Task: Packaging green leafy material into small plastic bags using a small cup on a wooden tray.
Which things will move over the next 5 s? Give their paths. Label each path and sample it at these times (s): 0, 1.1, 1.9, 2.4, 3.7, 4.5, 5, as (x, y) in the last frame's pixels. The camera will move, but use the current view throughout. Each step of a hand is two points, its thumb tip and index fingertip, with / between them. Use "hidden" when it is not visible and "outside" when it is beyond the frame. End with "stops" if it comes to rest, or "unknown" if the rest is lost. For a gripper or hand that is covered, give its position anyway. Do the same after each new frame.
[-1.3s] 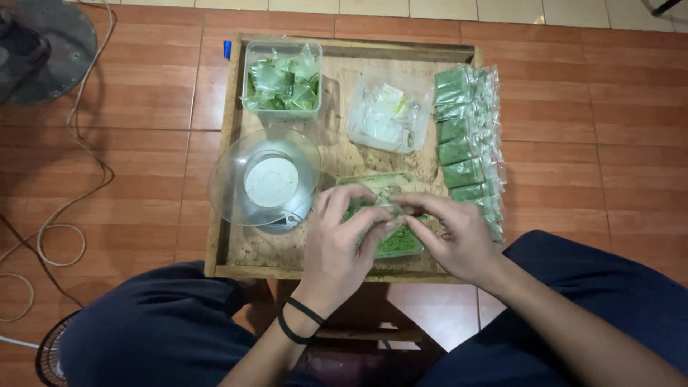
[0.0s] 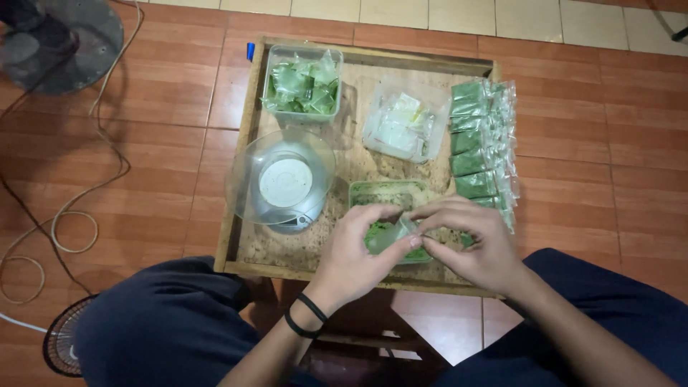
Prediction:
small clear plastic bag: (393, 233) (375, 213) (368, 200) (376, 201) (372, 205) (371, 218) (388, 221)
left hand: (416, 240)/(399, 210) (397, 223)/(382, 184) (384, 214)/(366, 167) (388, 216)/(370, 168) (385, 218)/(367, 169) (387, 228)/(370, 188) (405, 231)/(392, 190)
right hand: (424, 236)/(414, 236) (423, 217)/(430, 214) (428, 206)/(432, 204) (423, 210)/(424, 205) (392, 215)/(386, 198) (437, 199)/(445, 207) (421, 203)/(422, 206)

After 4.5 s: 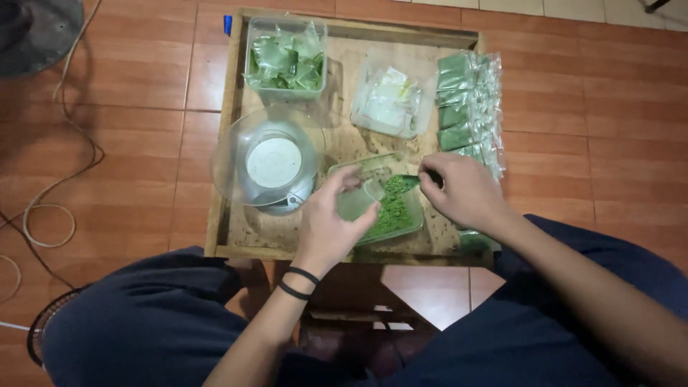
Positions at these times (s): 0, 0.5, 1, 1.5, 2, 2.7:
small clear plastic bag: (360, 199) (377, 202) (369, 201) (361, 207) (359, 194) (351, 192)
small dark green scoop: (403, 183) (398, 180) (393, 184) (387, 192) (397, 200) (382, 190)
left hand: (377, 208)/(358, 167) (394, 211)/(380, 170) (380, 208)/(367, 176) (368, 217)/(363, 192) (350, 214)/(356, 208) (353, 191)/(350, 191)
right hand: (426, 178)/(433, 186) (410, 182)/(411, 186) (416, 181)/(410, 173) (407, 185)/(404, 181) (412, 191)/(408, 189) (398, 189)/(401, 187)

